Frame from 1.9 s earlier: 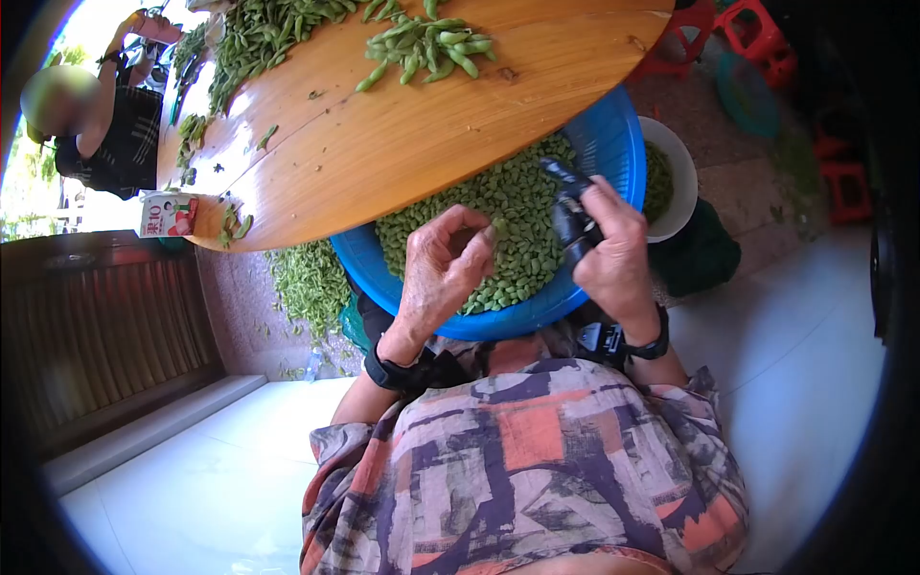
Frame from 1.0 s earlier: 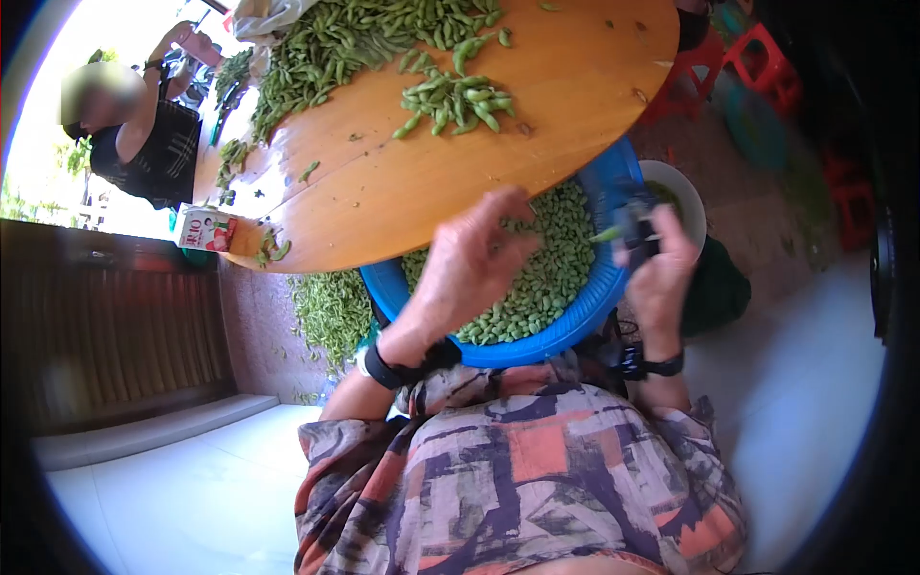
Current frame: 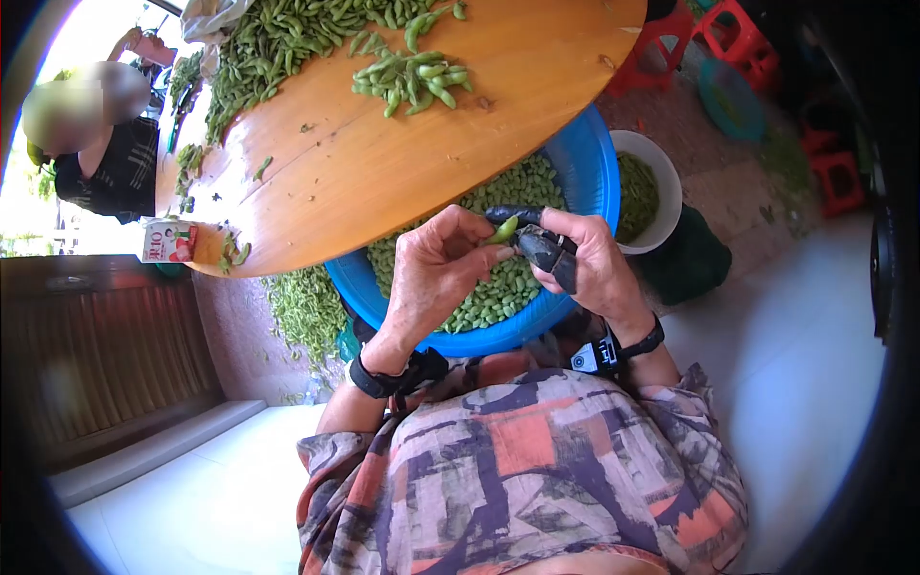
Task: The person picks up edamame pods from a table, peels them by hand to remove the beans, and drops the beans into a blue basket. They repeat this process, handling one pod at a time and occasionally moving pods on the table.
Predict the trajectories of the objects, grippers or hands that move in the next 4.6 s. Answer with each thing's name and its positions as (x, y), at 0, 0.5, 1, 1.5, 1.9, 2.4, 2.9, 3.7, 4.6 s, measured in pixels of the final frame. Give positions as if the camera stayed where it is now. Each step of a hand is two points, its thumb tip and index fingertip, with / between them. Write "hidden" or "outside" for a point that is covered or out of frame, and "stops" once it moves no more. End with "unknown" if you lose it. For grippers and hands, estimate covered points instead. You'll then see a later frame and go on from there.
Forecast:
green edamame pod: (505, 230) (507, 245) (505, 240) (508, 249) (510, 279) (502, 250) (511, 243) (510, 235) (493, 259)
left hand: (505, 251)/(493, 237) (498, 258)/(492, 248) (506, 251)/(508, 255) (501, 249)/(511, 270) (501, 262)/(514, 286) (502, 264)/(500, 257) (508, 254)/(501, 284) (491, 234)/(511, 257) (487, 250)/(502, 261)
right hand: (531, 246)/(522, 253) (539, 244)/(520, 251) (546, 256)/(529, 251) (523, 249)/(507, 222) (531, 266)/(504, 248) (518, 249)/(506, 223) (523, 246)/(505, 212) (534, 235)/(506, 214) (517, 266)/(498, 244)

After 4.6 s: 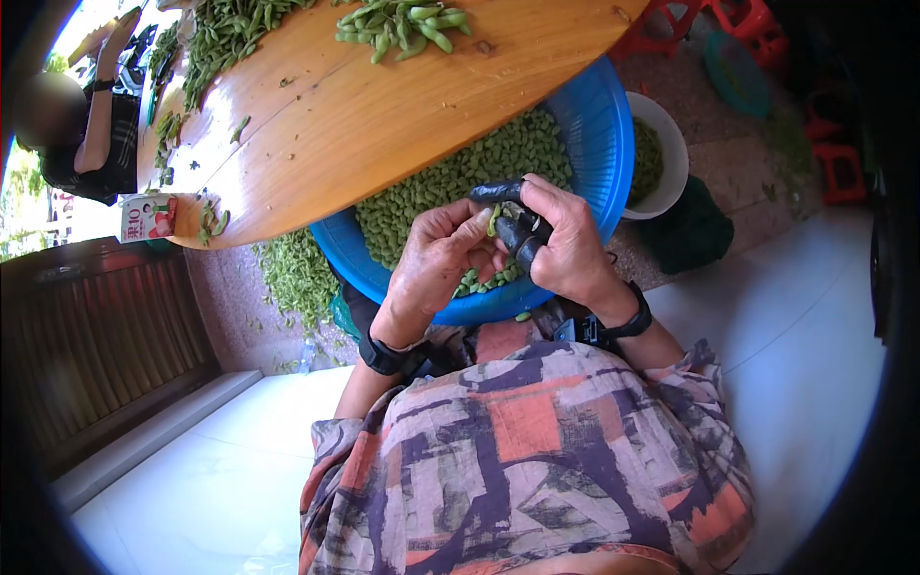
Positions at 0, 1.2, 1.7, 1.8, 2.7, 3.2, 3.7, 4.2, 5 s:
green edamame pod: (494, 220) (506, 205) (683, 136) (685, 140) hidden hidden hidden hidden hidden
green edamame pod: hidden hidden hidden hidden hidden (436, 93) (505, 160) (511, 190) (510, 184)
left hand: (488, 209)/(504, 222) (500, 227)/(509, 214) (519, 342)/(533, 315) (508, 341)/(522, 318) (375, 50)/(367, 40) (425, 105)/(433, 100) (496, 172)/(497, 179) (488, 181)/(501, 205) (497, 196)/(492, 209)
right hand: (521, 228)/(500, 202) (522, 218)/(509, 203) (700, 148)/(691, 139) (696, 150)/(690, 143) (703, 167)/(701, 132) (603, 159)/(569, 156) (541, 175)/(519, 189) (537, 193)/(520, 202) (530, 204)/(517, 211)

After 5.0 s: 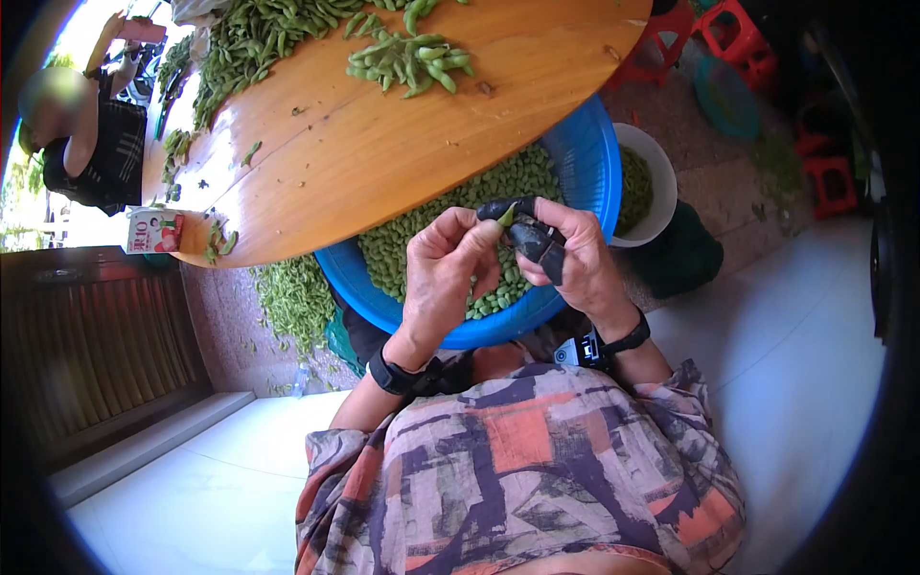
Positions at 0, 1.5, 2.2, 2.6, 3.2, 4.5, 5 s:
green edamame pod: (506, 217) (486, 228) (495, 221) (495, 210) (491, 219) hidden hidden
left hand: (495, 228)/(489, 239) (484, 231)/(497, 221) (475, 231)/(484, 238) (479, 225)/(479, 225) (492, 233)/(482, 242) (433, 95)/(454, 76) (403, 146)/(408, 145)
right hand: (525, 235)/(513, 242) (519, 262)/(512, 239) (524, 229)/(501, 234) (546, 220)/(494, 239) (508, 247)/(493, 244) (681, 214)/(680, 175) (555, 194)/(531, 181)

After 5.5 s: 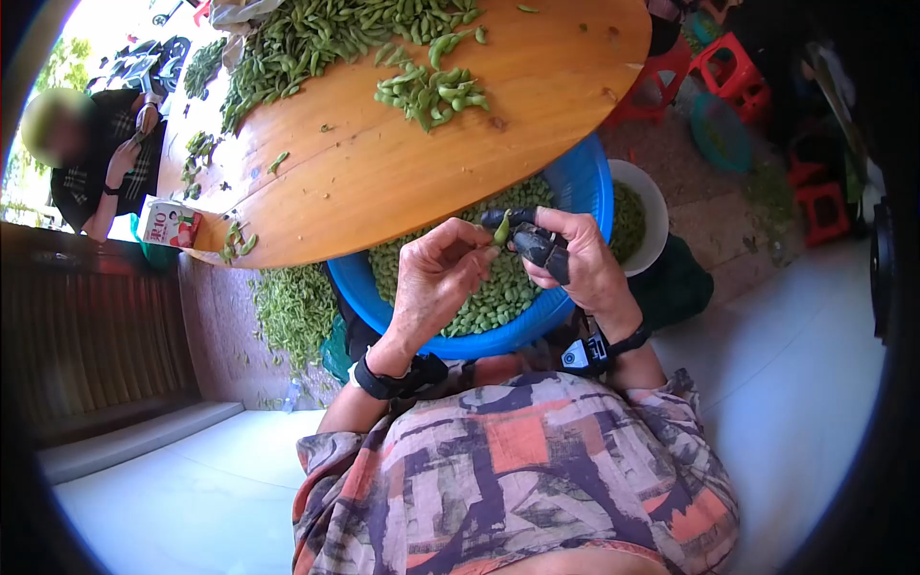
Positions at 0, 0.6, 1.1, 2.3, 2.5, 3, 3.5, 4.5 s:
green edamame pod: (502, 230) (509, 242) (504, 249) (488, 240) (539, 218) hidden hidden hidden
green edamame pod: hidden hidden hidden hidden hidden hidden (485, 222) (504, 270)
left hand: (488, 250)/(489, 246) (493, 261)/(490, 255) (509, 266)/(500, 261) (486, 263)/(482, 264) (491, 267)/(505, 253) (404, 120)/(418, 113) (480, 236)/(473, 186) (493, 270)/(502, 232)
right hand: (534, 233)/(518, 249) (533, 250)/(522, 259) (523, 257)/(511, 261) (506, 258)/(504, 246) (578, 228)/(559, 246) (671, 219)/(673, 191) (521, 234)/(496, 239) (525, 273)/(509, 261)

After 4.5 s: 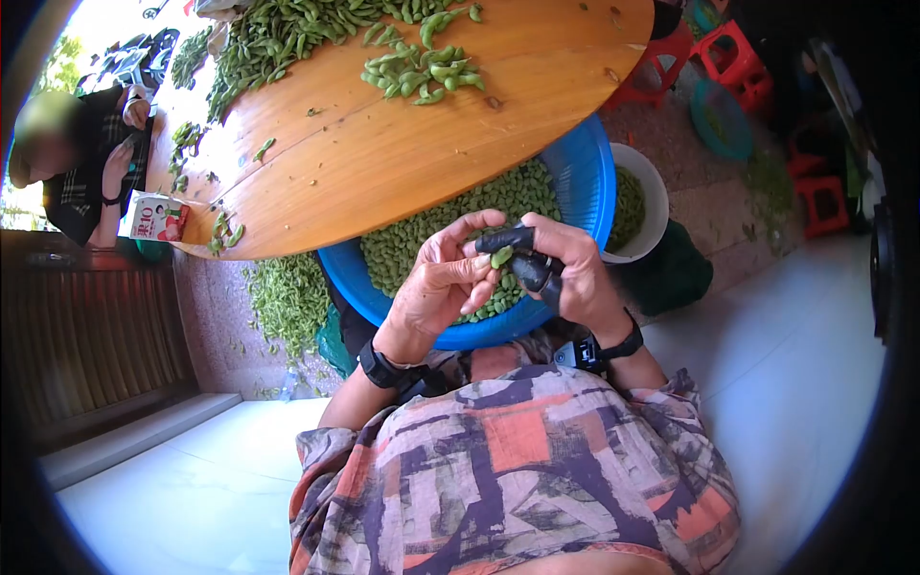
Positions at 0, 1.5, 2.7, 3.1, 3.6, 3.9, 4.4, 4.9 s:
short green edamame pod: hidden hidden hidden (486, 202) (493, 218) (503, 239) (491, 246) (482, 249)
curved green edamame pod: hidden (402, 112) (404, 150) (385, 161) stops
left hand: (490, 258)/(499, 217) (409, 116)/(406, 101) (396, 157)/(399, 142) (476, 211)/(452, 180) (486, 224)/(463, 189) (496, 238)/(495, 212) (483, 261)/(489, 235) (469, 259)/(481, 240)
right hand: (524, 261)/(507, 249) (660, 203)/(652, 190) (508, 193)/(483, 157) (521, 216)/(486, 189) (530, 220)/(505, 224) (535, 246)/(518, 249) (527, 270)/(519, 255) (516, 275)/(505, 255)

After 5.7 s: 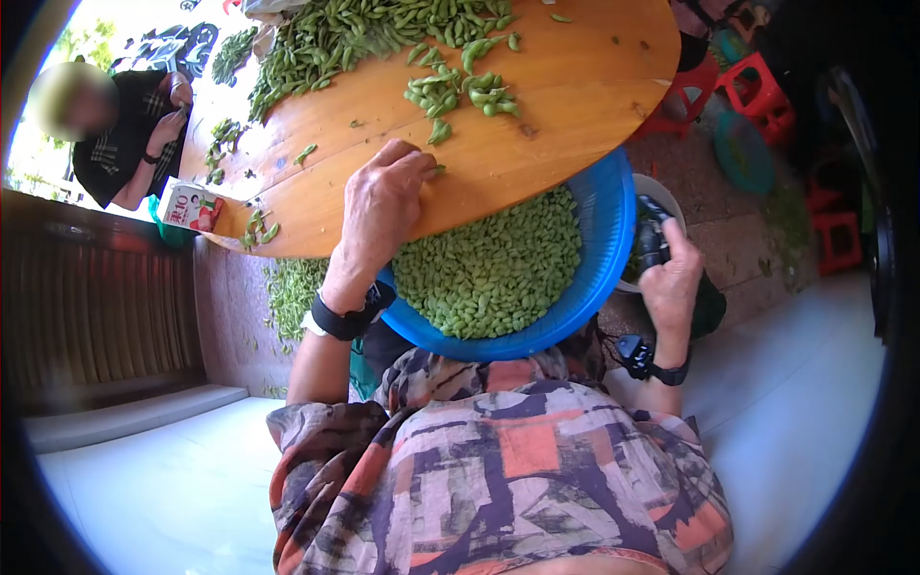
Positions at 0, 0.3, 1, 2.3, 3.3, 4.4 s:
curved green edamame pod: (433, 171) (520, 238) (527, 258) (512, 269) (503, 249) (518, 264)
left hand: (424, 177)/(432, 164) (513, 245)/(514, 238) (517, 257)/(516, 258) (516, 274)/(523, 269) (496, 253)/(506, 250) (515, 279)/(508, 281)
right hand: (652, 236)/(651, 217) (563, 258)/(543, 224) (562, 269)/(539, 269) (529, 276)/(525, 260) (517, 263)/(511, 243) (542, 259)/(518, 245)

